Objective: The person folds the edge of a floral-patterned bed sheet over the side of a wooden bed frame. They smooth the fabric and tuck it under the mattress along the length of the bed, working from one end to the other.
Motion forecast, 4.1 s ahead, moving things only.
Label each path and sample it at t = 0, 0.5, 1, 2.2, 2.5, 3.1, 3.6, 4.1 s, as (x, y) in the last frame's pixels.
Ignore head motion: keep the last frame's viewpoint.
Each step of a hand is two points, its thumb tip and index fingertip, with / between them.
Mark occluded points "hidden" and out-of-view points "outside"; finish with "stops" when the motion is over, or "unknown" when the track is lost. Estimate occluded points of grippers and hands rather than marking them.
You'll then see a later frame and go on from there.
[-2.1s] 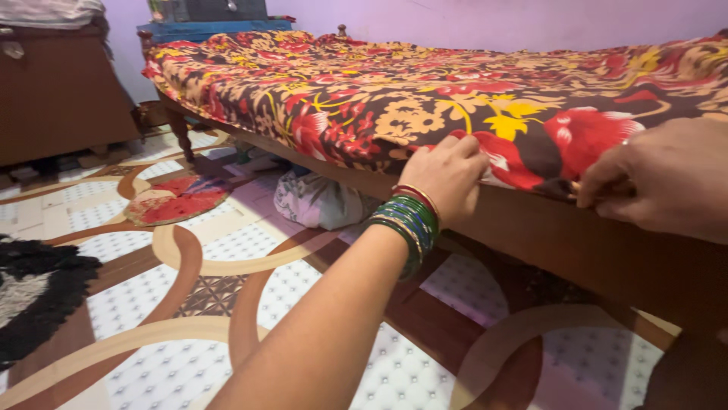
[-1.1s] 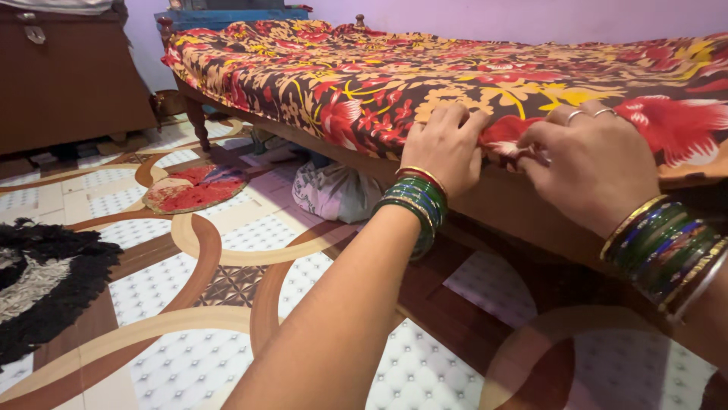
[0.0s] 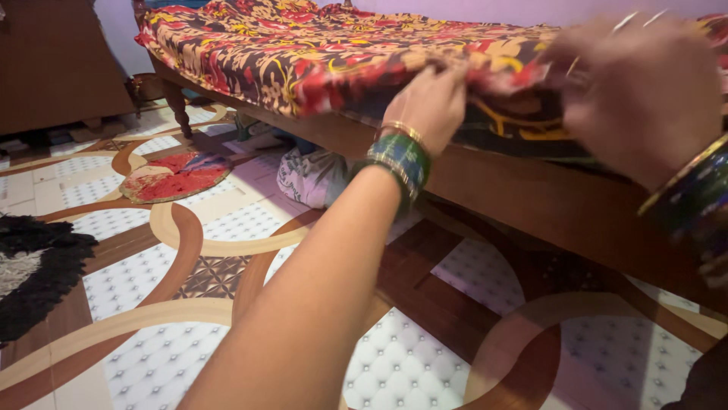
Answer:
floral bed sheet: (421, 51) (432, 65) (433, 71) (418, 66) (413, 62) (398, 48) (421, 51) (423, 54)
left hand: (458, 80)/(467, 61) (457, 141)/(460, 130) (455, 142)/(454, 141) (481, 161)/(484, 123) (477, 166)/(481, 130) (483, 175)/(486, 131) (496, 182)/(497, 132) (489, 146)/(501, 131)
right hand: (562, 78)/(554, 61) (559, 162)/(536, 162) (544, 166)/(533, 165) (512, 175)/(516, 127) (522, 158)/(505, 128) (542, 160)/(519, 135) (532, 155)/(528, 144) (520, 164)/(523, 153)

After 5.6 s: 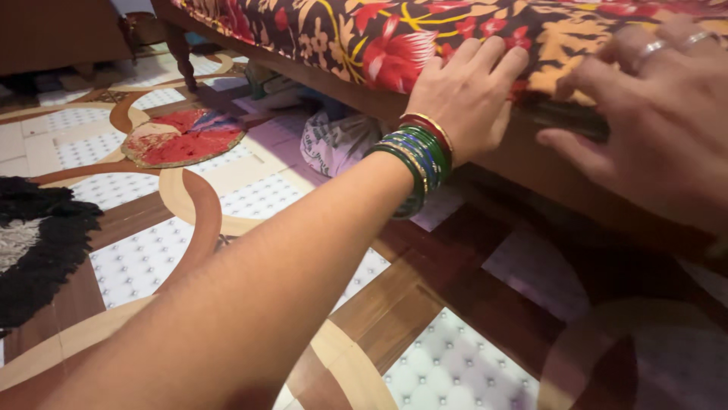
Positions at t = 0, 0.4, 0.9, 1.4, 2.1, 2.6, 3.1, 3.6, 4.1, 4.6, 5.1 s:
floral bed sheet: (432, 20) (419, 19) outside outside (466, 15) (472, 14) (483, 7) (517, 6) (549, 11) (578, 6) (627, 5)
left hand: (504, 106)/(518, 52) (502, 122)/(508, 57) (497, 102)/(523, 30) (472, 49)/(478, 39) (457, 119)/(474, 99) (461, 130)/(472, 112) (546, 148)/(568, 98) (641, 146)/(671, 117) (636, 176)/(649, 168) outside outside
right hand: (554, 135)/(575, 94) (552, 84)/(562, 61) (563, 93)/(563, 71) (614, 78)/(645, 59) (580, 146)/(562, 143) (573, 149)/(543, 140) (618, 157)/(610, 101) outside outside outside outside

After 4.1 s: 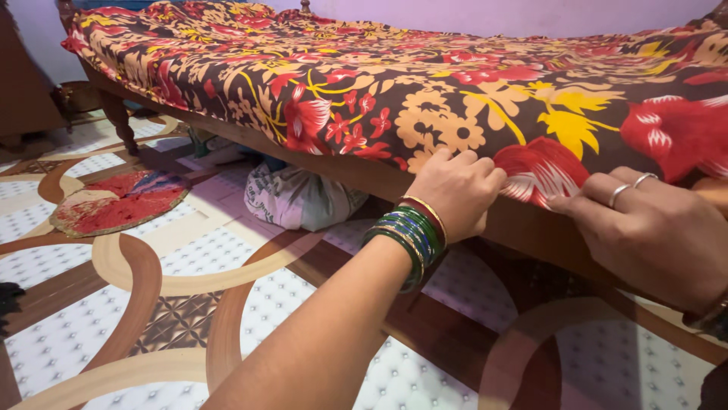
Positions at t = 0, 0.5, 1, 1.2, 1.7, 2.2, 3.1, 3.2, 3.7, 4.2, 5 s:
floral bed sheet: (392, 82) (397, 83) (429, 81) (428, 82) (447, 83) (454, 82) (462, 85) (464, 81) (460, 82) (429, 78) (409, 84)
left hand: (481, 196)/(486, 189) (572, 193)/(602, 162) (652, 213)/(672, 202) (639, 227)/(661, 215) (632, 249)/(655, 237) outside outside outside (635, 242)/(698, 191) (532, 191)/(564, 152) (504, 206)/(511, 203)
right hand: (589, 220)/(560, 201) (656, 221)/(650, 175) outside outside outside outside outside outside (704, 276)/(721, 243) (595, 212)/(584, 168) (617, 249)/(577, 214)

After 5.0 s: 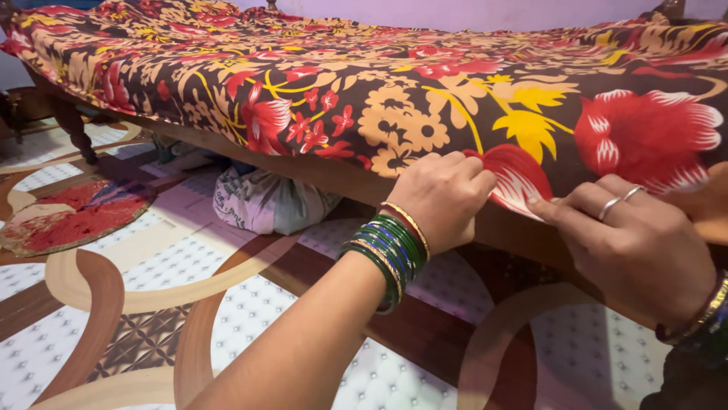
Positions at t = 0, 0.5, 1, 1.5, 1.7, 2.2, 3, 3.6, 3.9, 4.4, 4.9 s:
floral bed sheet: (370, 77) (368, 77) (352, 73) (327, 81) (330, 77) (324, 79) (333, 81) (329, 84) (321, 80) (301, 77) (300, 82)
left hand: (469, 198)/(476, 194) (470, 188)/(482, 174) (410, 160)/(422, 133) (399, 175)/(407, 166) (404, 185)/(410, 175) (400, 190)/(406, 179) (404, 188)/(410, 182) (395, 182)/(405, 164) (362, 170)/(369, 153) (355, 174)/(360, 159) (354, 179)/(360, 158)
right hand: (577, 235)/(538, 203) (519, 226)/(514, 188) (448, 180)/(443, 143) (450, 173)/(427, 165) (451, 181)/(423, 171) (446, 185)/(425, 172) (423, 191)/(423, 177) (430, 191)/(426, 180) (427, 189)/(424, 177) (402, 199)/(403, 163) (386, 178)/(381, 167)

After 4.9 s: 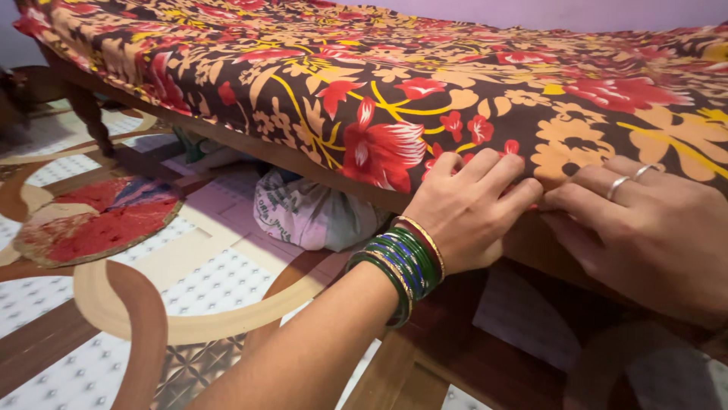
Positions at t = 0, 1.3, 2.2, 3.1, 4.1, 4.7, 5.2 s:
floral bed sheet: (438, 82) (425, 86) (382, 76) (350, 64) (319, 39) (357, 64) (362, 63)
left hand: (504, 214)/(527, 191) (491, 231)/(498, 228) (425, 194)/(423, 139) (406, 146)/(411, 128) (394, 71)/(395, 54) (402, 154)/(394, 151) (402, 161)/(406, 151)
right hand: (556, 218)/(552, 203) (558, 245)/(541, 226) (470, 200)/(475, 167) (452, 162)/(471, 156) (493, 91)/(494, 88) (486, 193)/(471, 184) (488, 187)/(475, 190)

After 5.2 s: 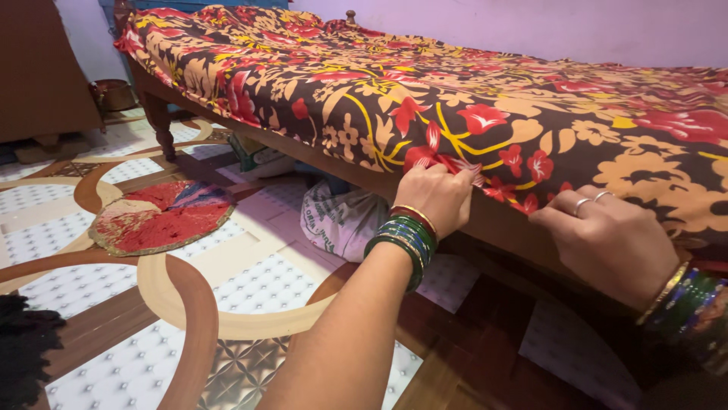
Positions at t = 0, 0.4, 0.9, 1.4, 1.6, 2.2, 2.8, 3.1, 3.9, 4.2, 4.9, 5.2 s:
floral bed sheet: (438, 93) (442, 98) (468, 96) (473, 99) (482, 95) (505, 100) (513, 105) (525, 102) (535, 105) (540, 109) (530, 112) (528, 109)
left hand: (467, 185)/(470, 176) (475, 183)/(473, 179) (586, 226)/(608, 190) (614, 237)/(632, 219) (613, 249)/(628, 234) (664, 274)/(685, 234) outside outside (653, 250)/(687, 218) (647, 238)/(677, 215) (601, 244)/(630, 224) (598, 245)/(623, 220)
right hand: (559, 216)/(544, 218) (562, 229)/(540, 218) (621, 254)/(629, 206) (691, 252)/(656, 238) (696, 274)/(655, 248) (712, 284)/(702, 262) outside outside outside outside (673, 278)/(696, 238) (659, 244)/(661, 237)

